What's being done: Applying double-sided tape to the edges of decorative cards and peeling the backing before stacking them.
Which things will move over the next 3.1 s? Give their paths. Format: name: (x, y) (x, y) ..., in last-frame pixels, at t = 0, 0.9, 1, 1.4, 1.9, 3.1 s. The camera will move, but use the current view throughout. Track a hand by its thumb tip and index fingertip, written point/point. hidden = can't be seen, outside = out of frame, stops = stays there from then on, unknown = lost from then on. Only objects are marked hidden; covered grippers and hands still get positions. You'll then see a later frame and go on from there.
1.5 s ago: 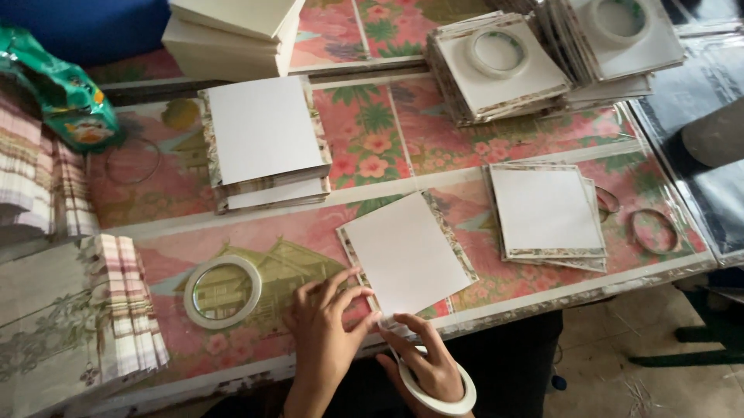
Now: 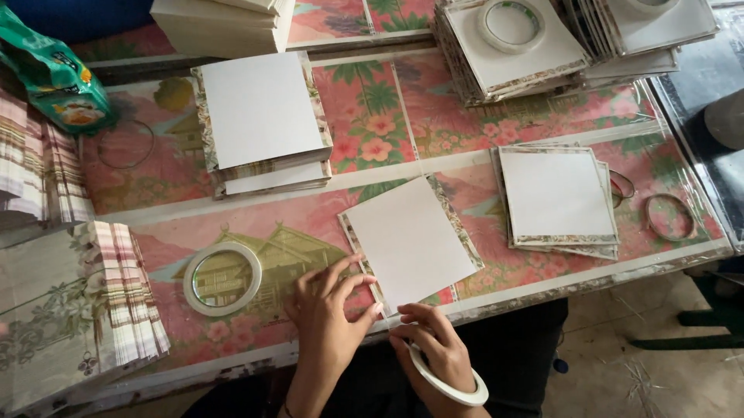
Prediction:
white double-sided tape roll: (448, 375) (457, 362) (455, 361) (453, 375) (458, 344) (453, 340)
left hand: (378, 310)/(374, 287) (379, 313)/(379, 304) (378, 313)/(379, 304) (381, 313)/(381, 309) stops
right hand: (394, 335)/(394, 332) (405, 321)/(404, 320) (401, 321)/(402, 320) (398, 334)/(400, 329) (401, 312)/(407, 312) (397, 310)/(404, 309)

